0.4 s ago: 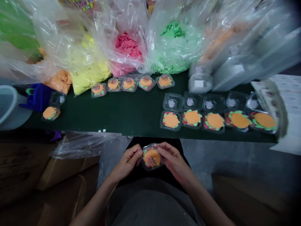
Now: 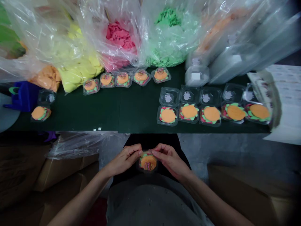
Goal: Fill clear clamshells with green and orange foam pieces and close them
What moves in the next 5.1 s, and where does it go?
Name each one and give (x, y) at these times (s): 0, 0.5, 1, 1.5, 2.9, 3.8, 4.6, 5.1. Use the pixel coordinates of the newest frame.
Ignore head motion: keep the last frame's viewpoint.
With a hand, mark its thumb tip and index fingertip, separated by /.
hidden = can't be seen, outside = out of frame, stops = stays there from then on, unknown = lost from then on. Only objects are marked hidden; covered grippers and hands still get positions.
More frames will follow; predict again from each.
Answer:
clear clamshell with foam burger: (148, 162) (152, 163) (153, 154) (153, 154) (152, 143) (138, 121) (112, 106) (112, 106)
clear clamshell with foam burger: (40, 114) (40, 114) (40, 114) (40, 114) (40, 114) (40, 114) (40, 114) (69, 121)
left hand: (143, 150)/(137, 160) (152, 149)/(146, 158) (144, 150)/(141, 162) (148, 143)/(143, 153) (143, 141)/(141, 149) (132, 117)/(130, 122) (99, 104)/(98, 106) unknown
right hand: (153, 151)/(155, 152) (147, 161)/(154, 153) (153, 148)/(158, 146) (152, 150)/(151, 144) (154, 138)/(154, 134) (135, 116)/(135, 117) (134, 118)/(130, 111) (132, 145)/(131, 142)

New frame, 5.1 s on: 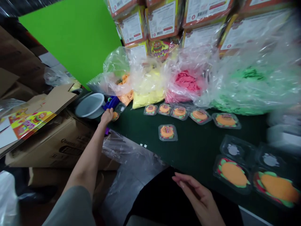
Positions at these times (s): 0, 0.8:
clear clamshell with foam burger: (128, 128) (164, 159)
right hand: (180, 182)/(175, 177) (188, 174)/(174, 163)

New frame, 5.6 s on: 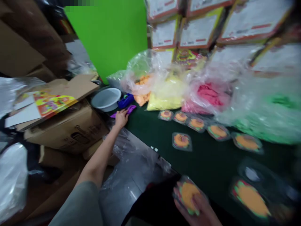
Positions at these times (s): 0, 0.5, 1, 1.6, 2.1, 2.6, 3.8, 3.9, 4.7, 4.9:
clear clamshell with foam burger: (189, 196) (224, 209) (226, 213) (224, 208) (222, 207) outside outside outside outside outside
left hand: (127, 113)/(125, 110) (198, 190)/(199, 191) (200, 194)/(210, 199) (194, 190)/(197, 198) (206, 190)/(197, 202) (223, 205)/(203, 205) (219, 207)/(201, 206) (220, 210)/(202, 206) (216, 209)/(202, 213) (213, 209)/(200, 215)
right hand: (195, 192)/(189, 182) (231, 211)/(220, 193) (240, 215)/(225, 198) (229, 207)/(222, 194) (236, 212)/(226, 198) (243, 219)/(239, 225) outside outside (232, 224)/(223, 213) (229, 225)/(221, 215)

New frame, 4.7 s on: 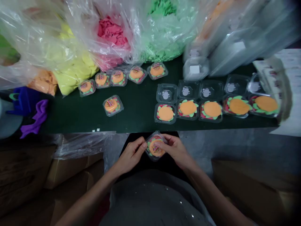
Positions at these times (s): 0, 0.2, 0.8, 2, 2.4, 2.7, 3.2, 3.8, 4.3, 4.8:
clear clamshell with foam burger: (156, 146) (155, 148) (155, 152) (158, 161) (161, 157) (157, 146) (140, 137) (133, 135) (135, 139) (141, 146)
left hand: (147, 142)/(143, 150) (146, 144)/(141, 153) (151, 141)/(146, 148) (149, 160)/(145, 171) (150, 156)/(147, 166) (146, 146)/(147, 155) (131, 137)/(130, 144) (127, 136)/(127, 139) (127, 136)/(125, 146) (132, 139)/(131, 148)
right hand: (155, 144)/(154, 139) (154, 146)/(153, 141) (152, 149)/(152, 143) (159, 158)/(159, 151) (161, 154)/(161, 148) (158, 141)/(157, 139) (161, 128)/(146, 128) (153, 133)/(141, 129) (144, 135)/(142, 134) (142, 136)/(141, 133)

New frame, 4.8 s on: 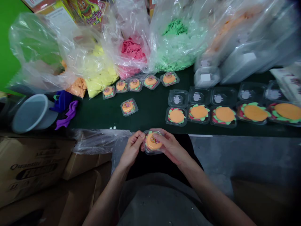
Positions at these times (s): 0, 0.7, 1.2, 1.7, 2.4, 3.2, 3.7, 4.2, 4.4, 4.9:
clear clamshell with foam burger: (129, 107) (129, 107) (129, 107) (129, 107) (129, 107) (129, 107) (129, 107) (129, 107) (128, 107) (118, 104)
clear clamshell with foam burger: (153, 142) (158, 145) (156, 148) (159, 151) (160, 156) (153, 141) (123, 126) (98, 105) stops
left hand: (145, 135)/(143, 144) (148, 140)/(146, 151) (150, 140)/(148, 144) (154, 142)/(153, 145) (156, 146)/(154, 148) (146, 134)/(145, 136) (115, 125)/(116, 127) (93, 106)/(90, 106) (125, 108)/(120, 100) (141, 104)/(139, 95)
right hand: (155, 133)/(153, 131) (163, 140)/(166, 139) (160, 144)/(160, 142) (154, 140)/(156, 141) (158, 146)/(160, 147) (168, 131)/(157, 131) (154, 136)/(148, 130) (170, 139)/(164, 135) (182, 139)/(176, 136) (200, 136)/(194, 131)

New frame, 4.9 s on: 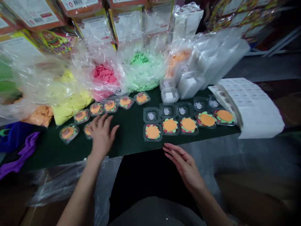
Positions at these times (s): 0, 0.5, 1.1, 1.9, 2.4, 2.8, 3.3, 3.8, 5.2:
clear clamshell with foam burger: (152, 132) (150, 134) (141, 147) (140, 144) (140, 145) (140, 149) (144, 162) (145, 178) (151, 171)
left hand: (117, 126)/(114, 118) (144, 111)/(147, 110) (141, 165)/(149, 159) (139, 158)/(145, 154) (141, 166)/(148, 164) (132, 160)/(138, 165) (131, 161)/(133, 171) (137, 166)/(131, 176) (144, 164)/(140, 172)
right hand: (172, 150)/(168, 145) (161, 144)/(159, 137) (156, 153)/(153, 145) (149, 152)/(144, 143) (141, 144)/(142, 131) (138, 148)/(138, 138) (143, 162)/(146, 156) (145, 165)/(149, 167) (146, 172)/(147, 168)

